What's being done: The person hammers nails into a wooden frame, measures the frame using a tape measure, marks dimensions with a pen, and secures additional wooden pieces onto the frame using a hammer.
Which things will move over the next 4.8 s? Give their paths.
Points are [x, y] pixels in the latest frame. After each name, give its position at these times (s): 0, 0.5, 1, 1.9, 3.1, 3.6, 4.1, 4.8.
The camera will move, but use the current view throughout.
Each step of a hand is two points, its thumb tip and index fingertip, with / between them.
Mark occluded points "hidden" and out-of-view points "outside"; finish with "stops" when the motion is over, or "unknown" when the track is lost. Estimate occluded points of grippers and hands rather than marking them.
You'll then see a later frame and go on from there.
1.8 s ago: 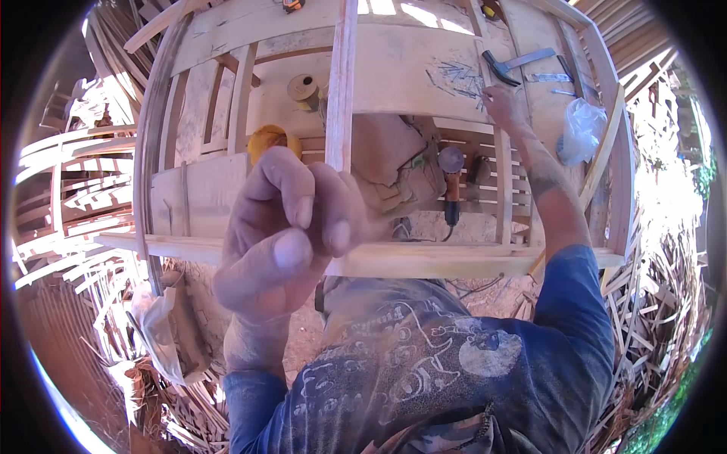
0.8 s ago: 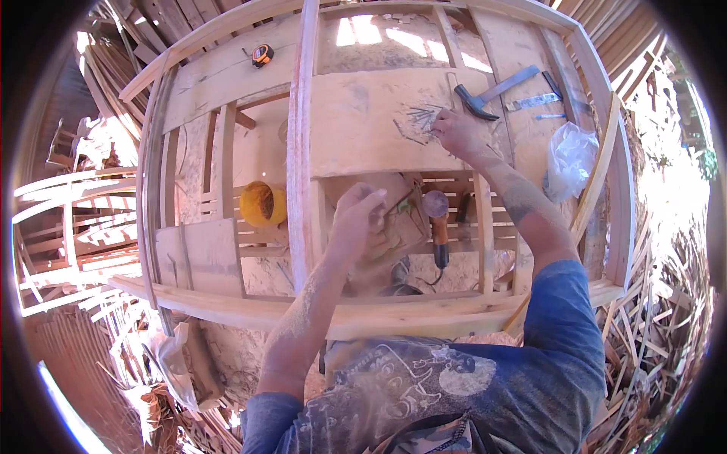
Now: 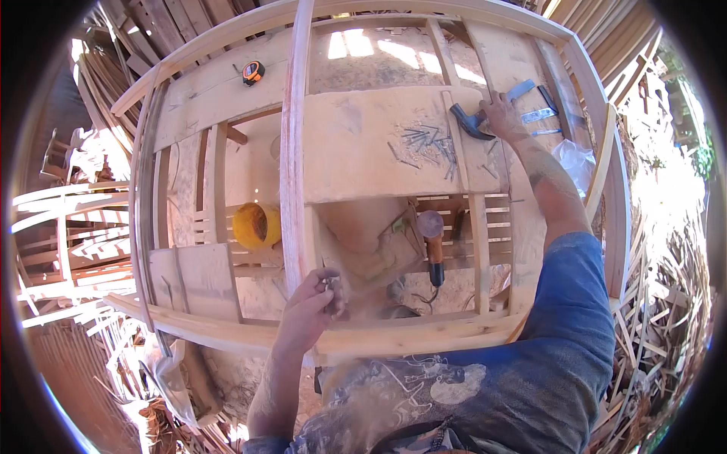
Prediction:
claw hammer: [490, 110] [500, 152] [375, 423] [296, 433] [291, 441] [269, 432] [271, 451] outside
handful of nails: [329, 284] [255, 327] [260, 334] [304, 348] hidden hidden hidden hidden
pale wooden slat: [292, 148] [292, 148] [292, 148] [346, 160] [359, 151] [343, 157] [348, 153] [347, 165]
left hand: [330, 289]/[336, 275] [248, 319]/[254, 317] [267, 342]/[272, 340] [308, 352]/[313, 354] [321, 312]/[327, 300] [297, 300]/[296, 289] [304, 287]/[304, 281] [298, 297]/[298, 289]
right hand: [490, 113]/[485, 107] [504, 174]/[519, 172] [369, 420]/[365, 421] [278, 435]/[278, 434] [275, 440]/[275, 435] [251, 433]/[256, 432] [249, 449]/[256, 450] outside

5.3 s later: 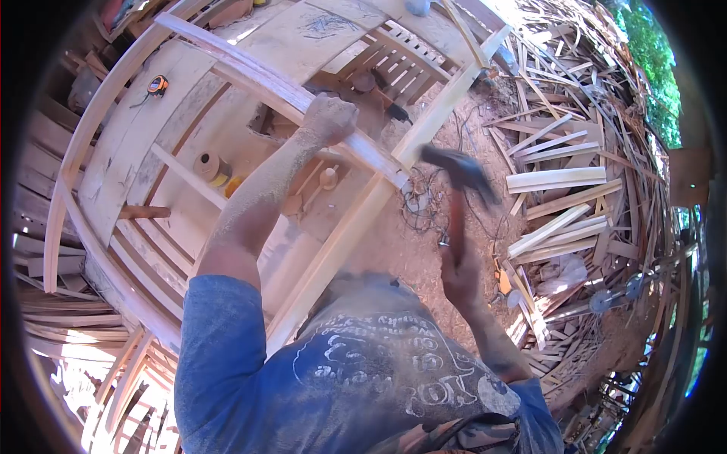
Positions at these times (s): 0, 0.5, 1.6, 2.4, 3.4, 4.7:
claw hammer: [458, 212] [438, 202] [438, 207] [347, 376] [151, 453] outside
pale wooden slat: [281, 85] [279, 82] [249, 69] [222, 50] stops
left hand: [357, 113]/[345, 119] [357, 110]/[348, 115] [349, 116]/[341, 117] outside unknown
right hand: [447, 246]/[454, 244] [444, 237]/[451, 235] [447, 240]/[454, 235] [359, 383]/[364, 375] outside/[174, 450] outside

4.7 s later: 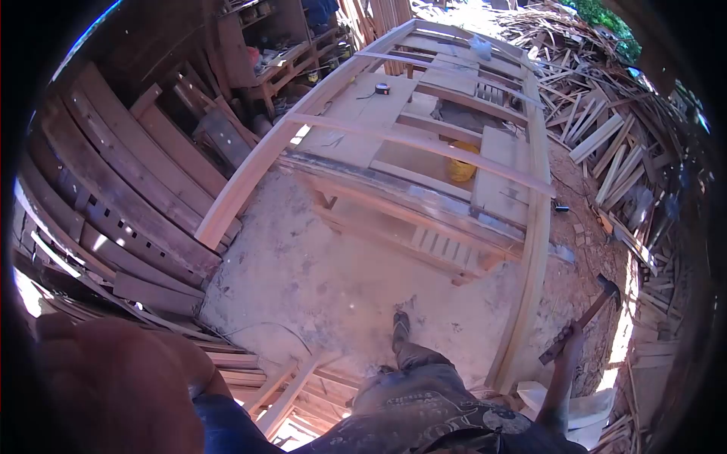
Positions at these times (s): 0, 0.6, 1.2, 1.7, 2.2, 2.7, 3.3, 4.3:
claw hammer: [588, 313] [533, 386] [534, 370] [551, 282] [505, 332] [385, 370] [498, 297] [558, 325]
pinkish wooden slat: [423, 143] [423, 143] [423, 143] [423, 143] [423, 143] [429, 98] [423, 168] [463, 183]
large wooden frame: [423, 102] [437, 96] [430, 84] [445, 66] [444, 109] stops
right hand: [573, 318]/[572, 322] [531, 388]/[529, 383] [533, 369]/[531, 366] [559, 277]/[554, 273] [515, 325]/[516, 321] [394, 375]/[393, 368] [498, 290]/[496, 293] [542, 333]/[543, 336]

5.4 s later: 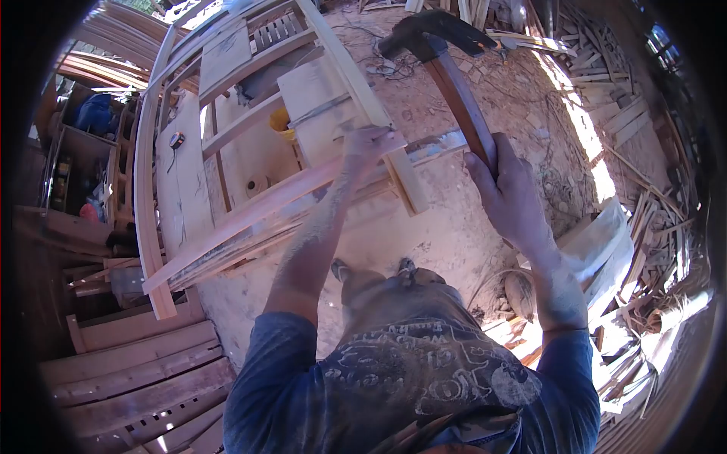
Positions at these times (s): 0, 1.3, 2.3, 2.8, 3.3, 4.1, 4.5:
claw hammer: [467, 116] [482, 180] [457, 142] [487, 104] [504, 122] [443, 184] [432, 187]
pinkish wooden slat: [273, 201] [275, 214] [273, 215] [272, 213] [273, 212] [266, 214] [243, 238]
left hand: [391, 137]/[392, 131] [348, 166]/[336, 180] [348, 168]/[334, 185] [347, 168]/[333, 187] [348, 168]/[334, 185] [342, 172]/[335, 178] [269, 339]/[268, 335]
right hand: [470, 157]/[483, 154] [483, 209]/[491, 219] [465, 181]/[481, 177] [492, 146]/[506, 153] [509, 172]/[521, 179] [436, 214]/[452, 210] [414, 217]/[425, 222]

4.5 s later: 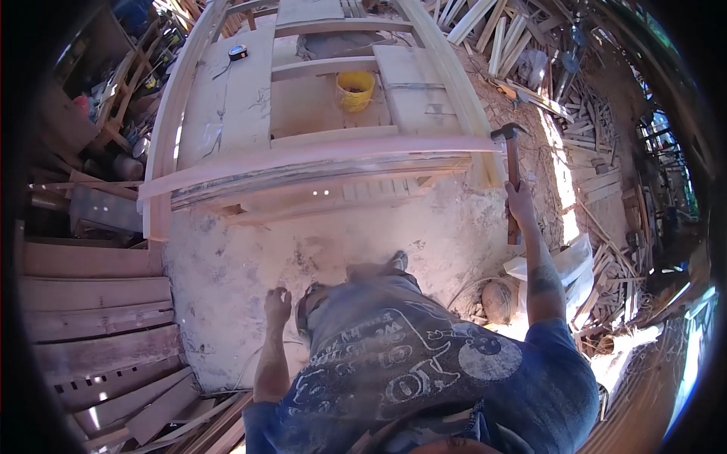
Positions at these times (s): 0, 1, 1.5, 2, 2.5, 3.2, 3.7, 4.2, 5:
claw hammer: [512, 169] [262, 89] [241, 105] [232, 93] stops
orange and black tape measure: [237, 52] [237, 52] [237, 52] [237, 52] [238, 43] [197, 9] outside outside outside
left hand: [287, 293]/[285, 289] [156, 289]/[161, 291] [131, 296]/[135, 299] [108, 186]/[111, 191] [127, 100]/[129, 103] [165, 11]/[169, 13] outside outside outside
right hand: [507, 182]/[510, 189] [253, 97]/[265, 96] [228, 119]/[239, 114] [212, 78]/[224, 73] [229, 48]/[246, 36] outside outside outside outside

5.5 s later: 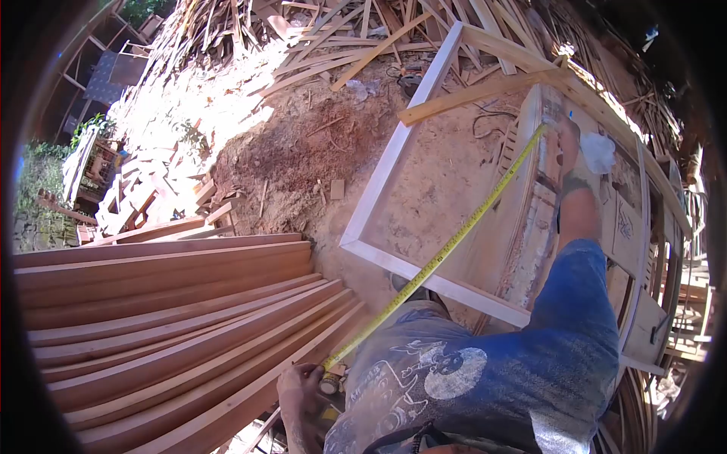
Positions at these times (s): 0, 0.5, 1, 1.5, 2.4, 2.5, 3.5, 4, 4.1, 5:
orange and black tape measure: [321, 380] [325, 311] [340, 283] [348, 278] [359, 293] [361, 293] [367, 292] [367, 291] [367, 291] [344, 275]
blue pen: [567, 120] [506, 39] [464, 55] [466, 54] stops
left hand: [319, 370]/[314, 369] [327, 305]/[325, 311] [346, 270]/[344, 279] [353, 262]/[351, 271] [347, 261]/[346, 271] [347, 263]/[346, 272] [348, 265]/[346, 274] [347, 264]/[346, 273] stops
right hand: [562, 116]/[559, 126] [495, 44]/[502, 54] [452, 61]/[458, 70] [452, 57]/[462, 67] [453, 54]/[454, 56] [456, 54]/[456, 56] [454, 54]/[454, 56] [454, 53]/[455, 55] [454, 53]/[455, 55] [453, 55]/[459, 64]

